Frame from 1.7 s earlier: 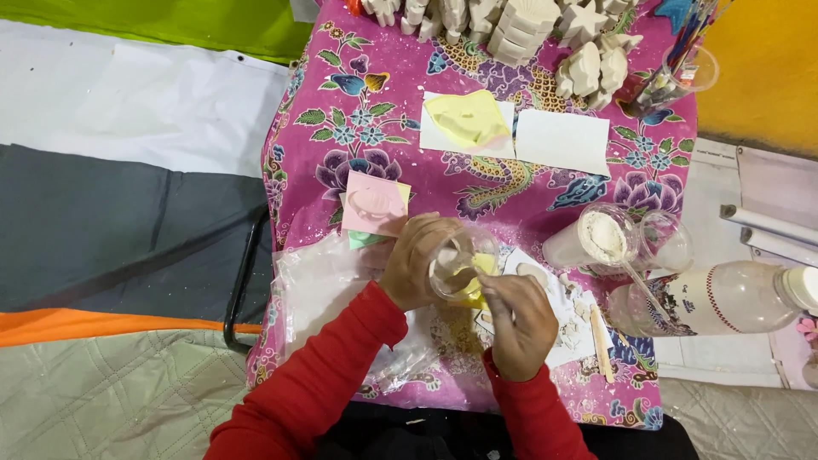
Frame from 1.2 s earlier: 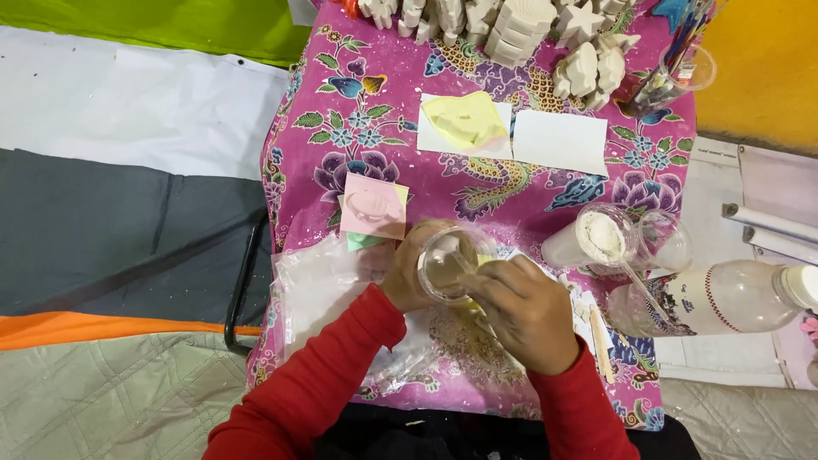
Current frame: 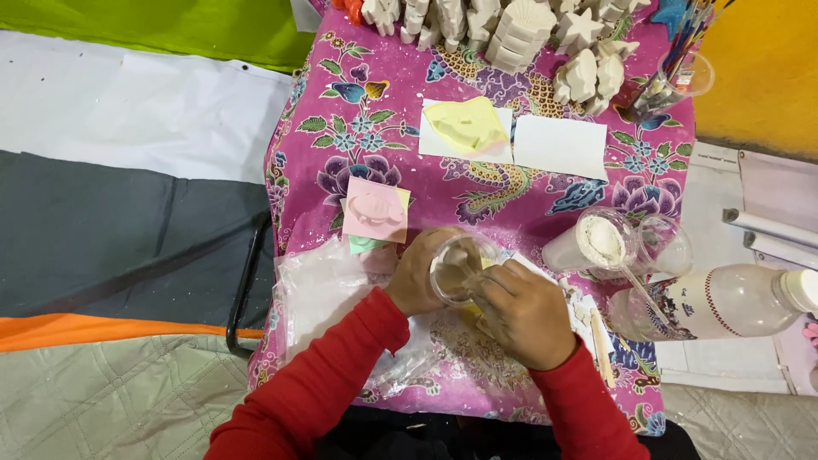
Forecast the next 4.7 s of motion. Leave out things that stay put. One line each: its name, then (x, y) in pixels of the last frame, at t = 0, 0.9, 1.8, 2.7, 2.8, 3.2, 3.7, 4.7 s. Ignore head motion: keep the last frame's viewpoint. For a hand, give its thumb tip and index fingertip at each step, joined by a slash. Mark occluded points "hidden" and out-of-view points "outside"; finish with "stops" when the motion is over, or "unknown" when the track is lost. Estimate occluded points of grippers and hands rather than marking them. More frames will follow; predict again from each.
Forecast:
clear plastic cup with plaster mix: (458, 268) (454, 262) (458, 264) (451, 264) (452, 267) (449, 285) (423, 270) (410, 262)
clear plastic spoon: (469, 275) (470, 275) (471, 276) (480, 285) (481, 288) (476, 299) (487, 283) (504, 290)
left hand: (478, 284)/(459, 237) (476, 271)/(451, 233) (478, 275)/(458, 239) (472, 276)/(461, 247) (473, 276)/(464, 250) (470, 298)/(450, 257) (455, 281)/(417, 239) (443, 275)/(397, 231)
right hand: (476, 288)/(474, 291) (488, 287)/(472, 278) (485, 280)/(472, 281) (496, 284)/(484, 283) (501, 287)/(489, 284) (511, 302)/(499, 298) (541, 297)/(530, 290) (545, 309)/(535, 301)

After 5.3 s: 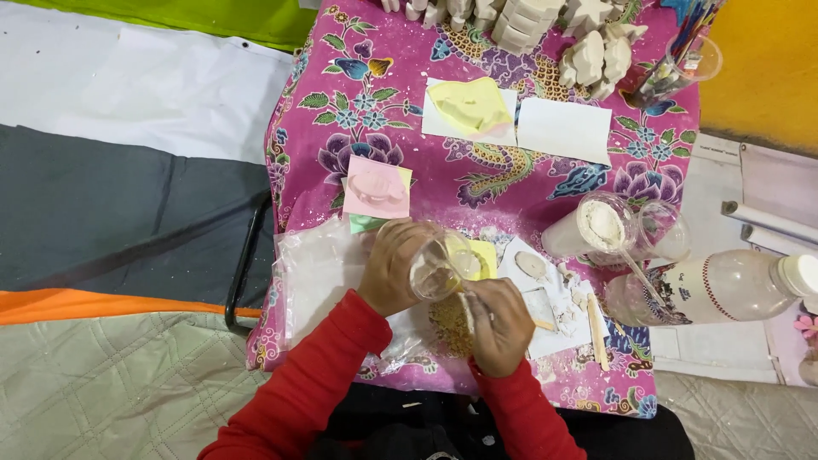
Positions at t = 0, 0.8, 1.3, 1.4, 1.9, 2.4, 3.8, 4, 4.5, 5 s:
clear plastic cup with plaster mix: (436, 262) (430, 255) (419, 238) (418, 237) (419, 241) (440, 262) (418, 234) (417, 234) (423, 239) (442, 262)
clear plastic spoon: (459, 289) (467, 271) (511, 279) (507, 279) (506, 273) (462, 291) (504, 279) (497, 284) (521, 265) (470, 287)
left hand: (455, 273)/(430, 237) (457, 269)/(424, 223) (445, 255)/(406, 205) (443, 254)/(405, 205) (447, 263)/(408, 209) (462, 275)/(435, 238) (444, 246)/(402, 204) (445, 244)/(402, 204) (451, 258)/(413, 206) (463, 270)/(460, 249)
right hand: (471, 294)/(464, 286) (518, 281)/(503, 274) (553, 300)/(547, 291) (544, 302)/(539, 293) (549, 296)/(540, 289) (480, 300)/(474, 293) (540, 297)/(531, 292) (513, 316)/(508, 306) (570, 294)/(559, 288) (480, 286)/(467, 285)

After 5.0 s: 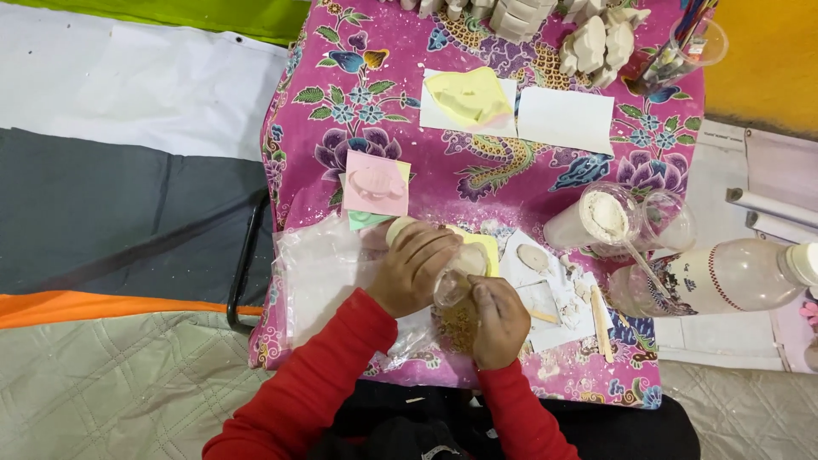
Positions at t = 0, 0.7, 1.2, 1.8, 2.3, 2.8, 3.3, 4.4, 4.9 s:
clear plastic cup with plaster mix: (441, 259) (425, 240) (418, 234) (421, 238) (439, 258) (445, 260) (419, 237) (422, 239) (435, 258)
clear plastic spoon: (470, 284) (497, 265) (502, 278) (519, 267) (463, 289) (471, 279) (515, 273) (511, 271) (462, 294)
left hand: (463, 266)/(459, 246) (452, 253)/(413, 208) (446, 251)/(399, 202) (451, 260)/(406, 206) (464, 270)/(454, 247) (462, 272)/(448, 240) (449, 250)/(405, 205) (449, 252)/(407, 209) (464, 273)/(453, 246)
right hand: (481, 283)/(467, 281) (550, 281)/(539, 273) (531, 302)/(526, 295) (562, 291)/(552, 285) (468, 290)/(457, 287) (501, 287)/(489, 280) (565, 296)/(556, 288) (552, 300)/(541, 293) (464, 284)/(451, 280)

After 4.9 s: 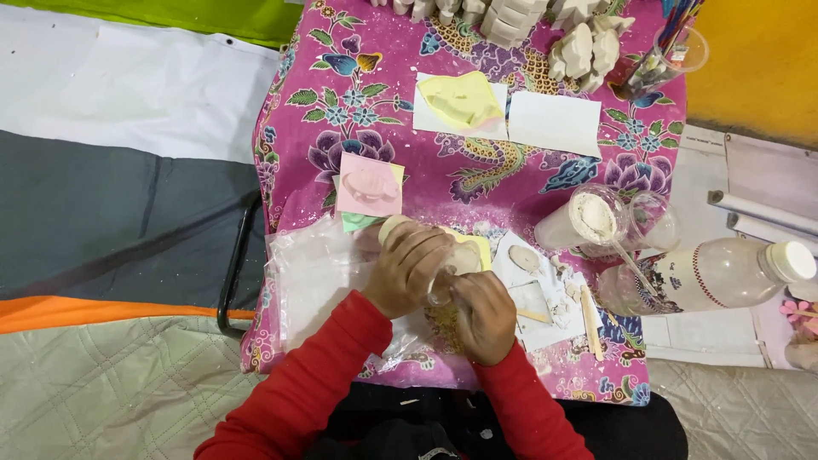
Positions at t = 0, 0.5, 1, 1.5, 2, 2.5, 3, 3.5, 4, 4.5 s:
clear plastic cup with plaster mix: (429, 258) (433, 256) (417, 235) (410, 231) (414, 232) (416, 235) (433, 255) (426, 266) (426, 266) (436, 266)
clear plastic spoon: (456, 294) (463, 282) (510, 266) (490, 279) (489, 283) (495, 280) (487, 281) (448, 273) (435, 288) (450, 282)
left hand: (458, 273)/(447, 246) (445, 260)/(460, 249) (448, 246)/(404, 203) (439, 244)/(394, 204) (440, 246)/(396, 206) (442, 252)/(400, 204) (456, 269)/(424, 223) (455, 285)/(427, 244) (449, 276)/(428, 246) (457, 268)/(435, 249)
right hand: (459, 284)/(446, 280) (483, 283)/(472, 278) (564, 289)/(553, 282) (515, 299)/(502, 295) (504, 306)/(495, 300) (515, 302)/(508, 297) (521, 308)/(513, 303) (450, 293)/(444, 278) (442, 313)/(430, 299) (449, 300)/(442, 285)

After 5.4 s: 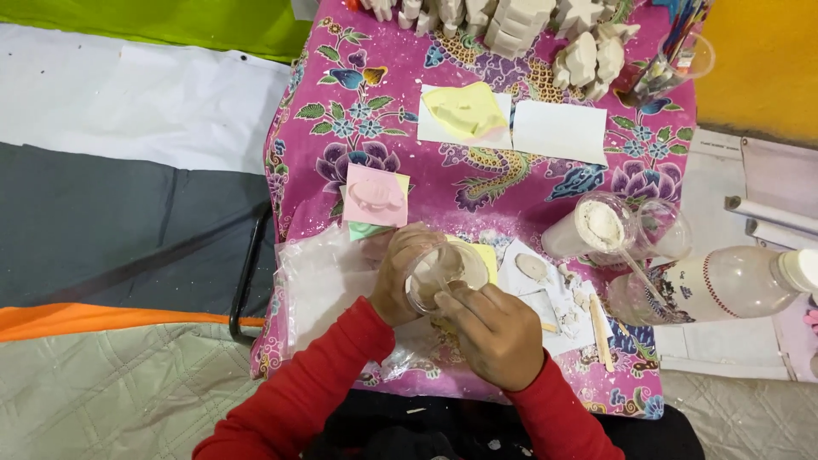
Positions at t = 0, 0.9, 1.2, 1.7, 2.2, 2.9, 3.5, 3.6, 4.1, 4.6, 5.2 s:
clear plastic cup with plaster mix: (435, 270) (443, 251) (444, 252) (453, 256) (419, 225) stops
clear plastic spoon: (445, 285) (455, 292) (467, 291) (506, 273) (494, 292) (493, 295) (491, 295) (491, 295) (488, 297) (498, 292) (488, 299)
left hand: (458, 282)/(432, 248) (471, 265)/(459, 262) (477, 267)/(475, 264) (479, 262)/(448, 227) (447, 236)/(401, 195) (446, 238)/(399, 197) (446, 243)/(402, 195) (447, 242)/(403, 196) (448, 241)/(405, 196) stops
right hand: (455, 307)/(442, 292) (459, 296)/(454, 290) (491, 294)/(479, 286) (554, 297)/(545, 296) (514, 320)/(506, 313) (512, 326)/(508, 316) (505, 327)/(500, 313) (506, 326)/(502, 314) (502, 322)/(497, 310) (511, 328)/(506, 317) (501, 326)/(497, 319)

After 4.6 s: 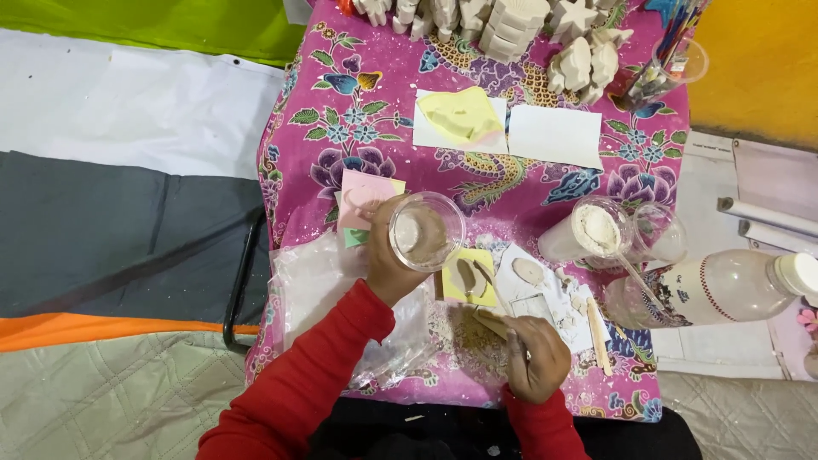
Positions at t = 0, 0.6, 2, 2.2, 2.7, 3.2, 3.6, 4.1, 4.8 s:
clear plastic cup with plaster mix: (421, 231) (421, 231) (441, 268) (442, 269) (448, 271) (444, 273) (445, 273) (448, 271) (431, 263)
clear plastic spoon: (496, 294) (486, 301) (447, 288) (453, 280) (457, 291) (458, 284) (460, 281) (462, 288) (445, 276)
left hand: (447, 248)/(404, 199) (449, 248)/(406, 198) (469, 279)/(441, 246) (472, 286)/(446, 248) (471, 276)/(449, 252) (473, 301)/(445, 255) (473, 290)/(452, 253) (471, 276)/(448, 256) (464, 281)/(437, 246)
right hand: (509, 329)/(504, 319) (499, 327)/(495, 321) (457, 313)/(442, 298) (464, 298)/(450, 287) (462, 307)/(456, 300) (473, 307)/(451, 292) (471, 303)/(457, 292) (466, 296)/(458, 291) (449, 295)/(440, 279)

